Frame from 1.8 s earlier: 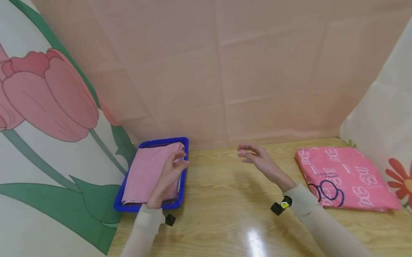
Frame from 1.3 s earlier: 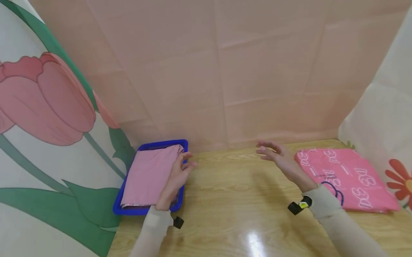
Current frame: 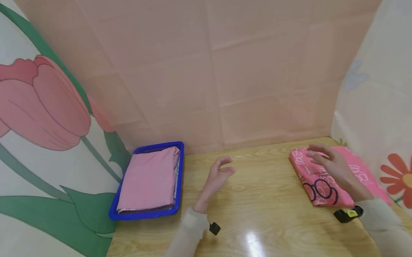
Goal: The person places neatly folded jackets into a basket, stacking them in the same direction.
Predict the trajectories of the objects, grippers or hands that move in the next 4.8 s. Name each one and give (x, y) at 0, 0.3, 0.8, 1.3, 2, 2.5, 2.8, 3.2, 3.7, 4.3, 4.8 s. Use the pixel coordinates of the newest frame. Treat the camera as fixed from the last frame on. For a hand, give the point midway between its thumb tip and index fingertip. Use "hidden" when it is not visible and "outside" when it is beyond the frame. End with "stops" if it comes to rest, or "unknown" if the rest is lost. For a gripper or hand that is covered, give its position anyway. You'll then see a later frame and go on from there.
folded bright pink patterned jacket: (336, 176) (336, 176) (336, 176) (336, 176) (336, 176) (336, 176) (335, 176) (334, 177) (333, 178) (330, 178) (321, 173)
left hand: (240, 164) (251, 164) (271, 164) (286, 168) (308, 178) (319, 178) (320, 178) (321, 178) (321, 178) (316, 178) (307, 174)
right hand: (318, 151) (327, 153) (347, 153) (356, 157) (364, 164) (370, 172) (369, 171) (367, 171) (365, 172) (363, 172) (354, 168)

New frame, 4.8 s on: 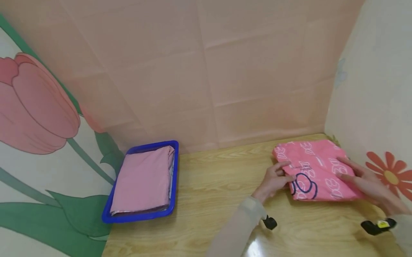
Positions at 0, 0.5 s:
folded bright pink patterned jacket: (316, 170) (305, 166)
left hand: (302, 171) (291, 168)
right hand: (347, 164) (334, 159)

